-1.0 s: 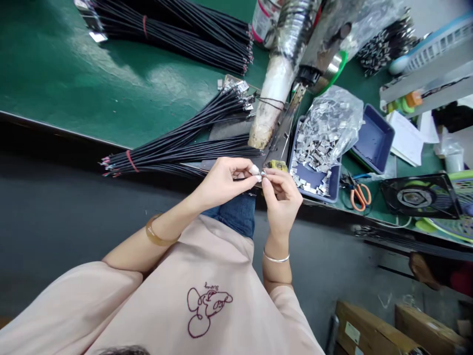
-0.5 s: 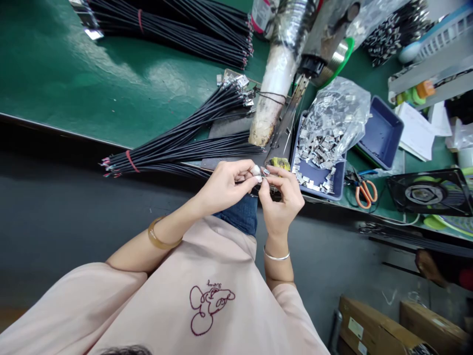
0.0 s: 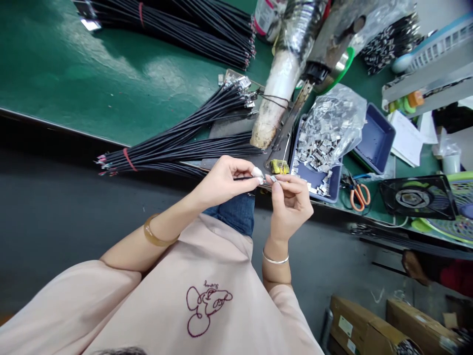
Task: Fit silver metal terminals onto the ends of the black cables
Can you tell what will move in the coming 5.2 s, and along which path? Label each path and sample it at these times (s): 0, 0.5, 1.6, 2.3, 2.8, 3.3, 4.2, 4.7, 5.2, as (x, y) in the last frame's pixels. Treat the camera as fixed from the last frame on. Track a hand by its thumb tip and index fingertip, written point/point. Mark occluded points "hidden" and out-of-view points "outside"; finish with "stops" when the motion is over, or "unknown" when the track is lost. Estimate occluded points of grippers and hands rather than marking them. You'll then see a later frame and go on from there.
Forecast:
silver metal terminal: (271, 178) (271, 177) (268, 166) (269, 166) (269, 171) (270, 168) (265, 184) (260, 188) (266, 184)
left hand: (263, 183)/(263, 186) (262, 177)/(260, 181) (261, 169)/(258, 175) (261, 169)/(259, 175) (259, 175)/(260, 178) (261, 172)/(260, 177) (258, 185)/(260, 190) (255, 192)/(254, 195) (252, 190)/(256, 183)
right hand: (274, 183)/(275, 184) (277, 188)/(278, 185) (267, 177)/(268, 175) (267, 175)/(267, 175) (318, 192)/(322, 189) (270, 175)/(270, 179) (272, 176)/(276, 182) (268, 190)/(265, 191) (273, 188)/(273, 181)

